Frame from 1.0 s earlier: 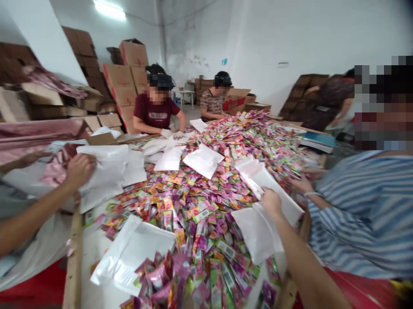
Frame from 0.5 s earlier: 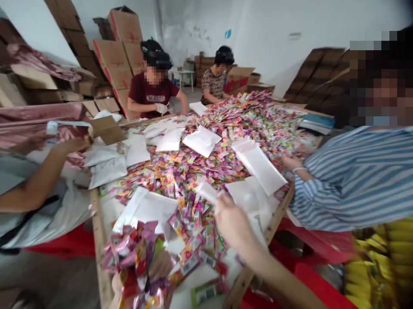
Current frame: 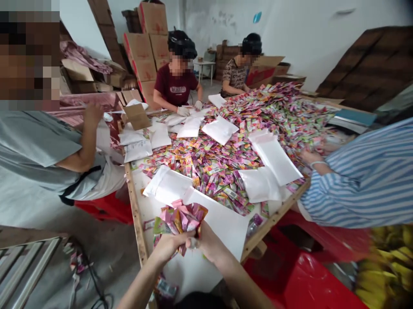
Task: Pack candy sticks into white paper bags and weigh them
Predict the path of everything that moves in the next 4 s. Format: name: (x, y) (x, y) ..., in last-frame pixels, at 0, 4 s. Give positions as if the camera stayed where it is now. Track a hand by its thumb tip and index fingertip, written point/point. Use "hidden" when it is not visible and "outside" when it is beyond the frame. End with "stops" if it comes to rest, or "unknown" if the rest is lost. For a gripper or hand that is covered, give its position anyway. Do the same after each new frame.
white padded bag: (218, 228) (183, 230)
bunch of candy sticks: (181, 221) (231, 223)
left hand: (194, 234)/(190, 244) (206, 222)/(210, 229)
right hand: (186, 238)/(177, 224) (230, 234)/(229, 222)

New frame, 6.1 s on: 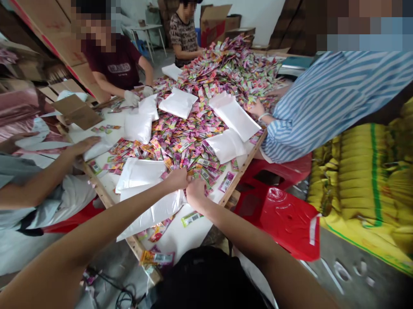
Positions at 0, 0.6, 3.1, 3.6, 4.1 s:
white padded bag: (152, 210) (158, 201) hidden (175, 211) (179, 210)
bunch of candy sticks: (189, 182) (192, 184) hidden (182, 248) (186, 257)

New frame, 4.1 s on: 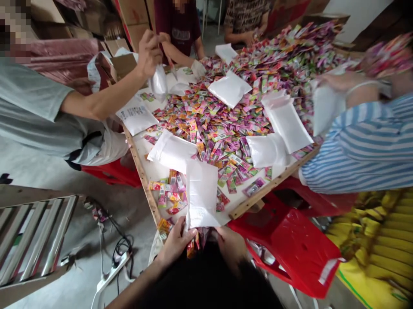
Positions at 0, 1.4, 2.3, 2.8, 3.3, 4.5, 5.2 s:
white padded bag: (202, 196) (198, 199) (193, 205) (192, 199) (218, 194) (200, 179) (199, 169)
bunch of candy sticks: (200, 239) (202, 228) (193, 201) (184, 197) hidden hidden hidden
left hand: (196, 227)/(195, 220) (184, 217)/(177, 236) (186, 215)/(188, 239) (170, 170)/(177, 171) (214, 181)/(208, 183) (184, 165)/(188, 163) (186, 166)/(185, 153)
right hand: (217, 234)/(209, 229) (226, 208)/(230, 200) (237, 190)/(241, 188) (228, 182)/(232, 174) (262, 182)/(253, 169) (203, 177)/(196, 167) (179, 156)/(177, 148)

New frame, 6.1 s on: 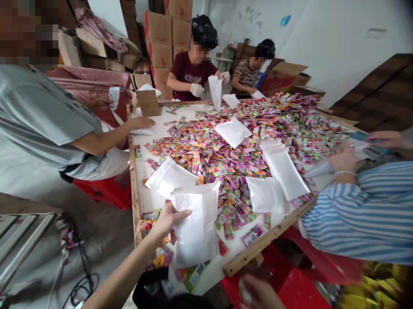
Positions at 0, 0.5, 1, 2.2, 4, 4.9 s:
white padded bag: (196, 223) (194, 233) (194, 247) (196, 171) (197, 148) (197, 148)
filled white padded bag: (265, 195) (265, 195) (265, 195) (265, 195) hidden (225, 181)
left hand: (191, 211)/(189, 207) (187, 214)/(185, 209) (183, 219)/(178, 226) (181, 167)/(176, 162) (181, 182)/(180, 179) (202, 197)/(197, 182)

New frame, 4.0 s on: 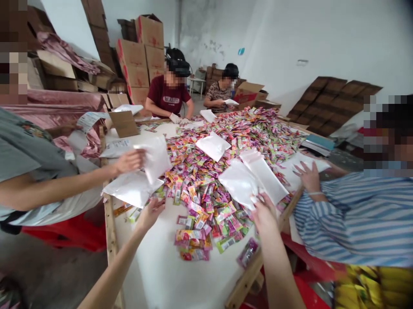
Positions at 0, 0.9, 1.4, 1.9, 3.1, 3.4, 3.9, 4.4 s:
filled white padded bag: hidden (213, 198) (208, 181) (159, 165) stops
heap of loose candy sticks: (200, 225) (198, 233) (199, 229) (193, 230) (205, 220) (203, 219) (194, 221) (204, 210)
left hand: (167, 206)/(165, 203) (192, 220)/(184, 203) (192, 220)/(185, 205) (189, 220)/(185, 208) (186, 217)/(182, 201) (188, 215)/(185, 201) (176, 217)/(173, 196) (198, 231)/(194, 207)

